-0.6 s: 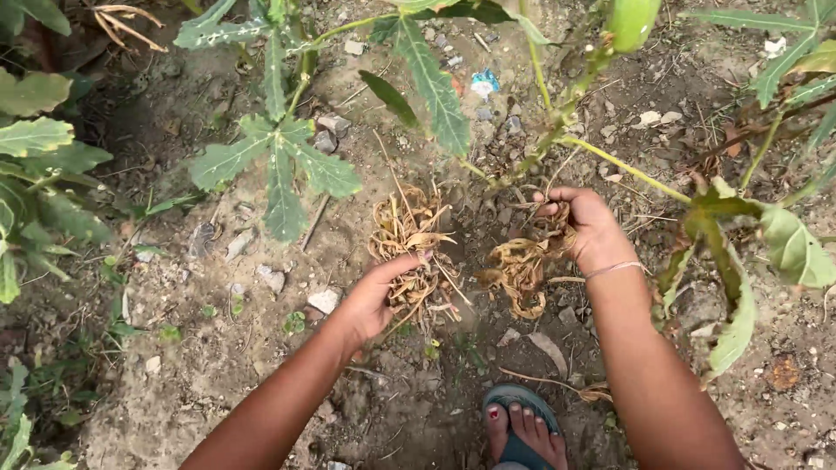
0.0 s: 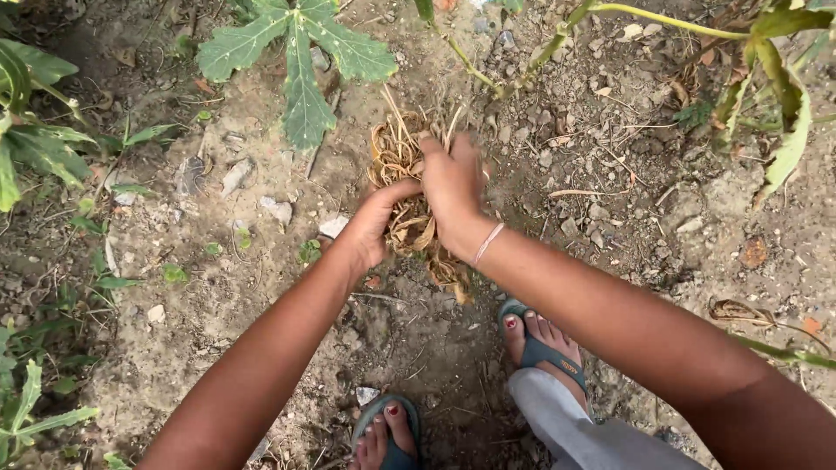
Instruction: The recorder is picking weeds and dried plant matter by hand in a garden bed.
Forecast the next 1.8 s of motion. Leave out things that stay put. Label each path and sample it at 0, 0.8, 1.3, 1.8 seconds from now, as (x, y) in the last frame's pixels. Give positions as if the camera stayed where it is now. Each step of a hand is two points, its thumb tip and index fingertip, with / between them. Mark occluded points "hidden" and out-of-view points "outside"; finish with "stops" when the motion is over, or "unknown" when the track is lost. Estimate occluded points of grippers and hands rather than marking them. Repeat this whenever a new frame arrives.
bunch of dried brown leaves and stems: (413, 209) (650, 406) outside outside
left hand: (424, 186)/(414, 183) (669, 336)/(681, 341) outside outside
right hand: (430, 136)/(438, 148) (672, 303)/(685, 318) unknown

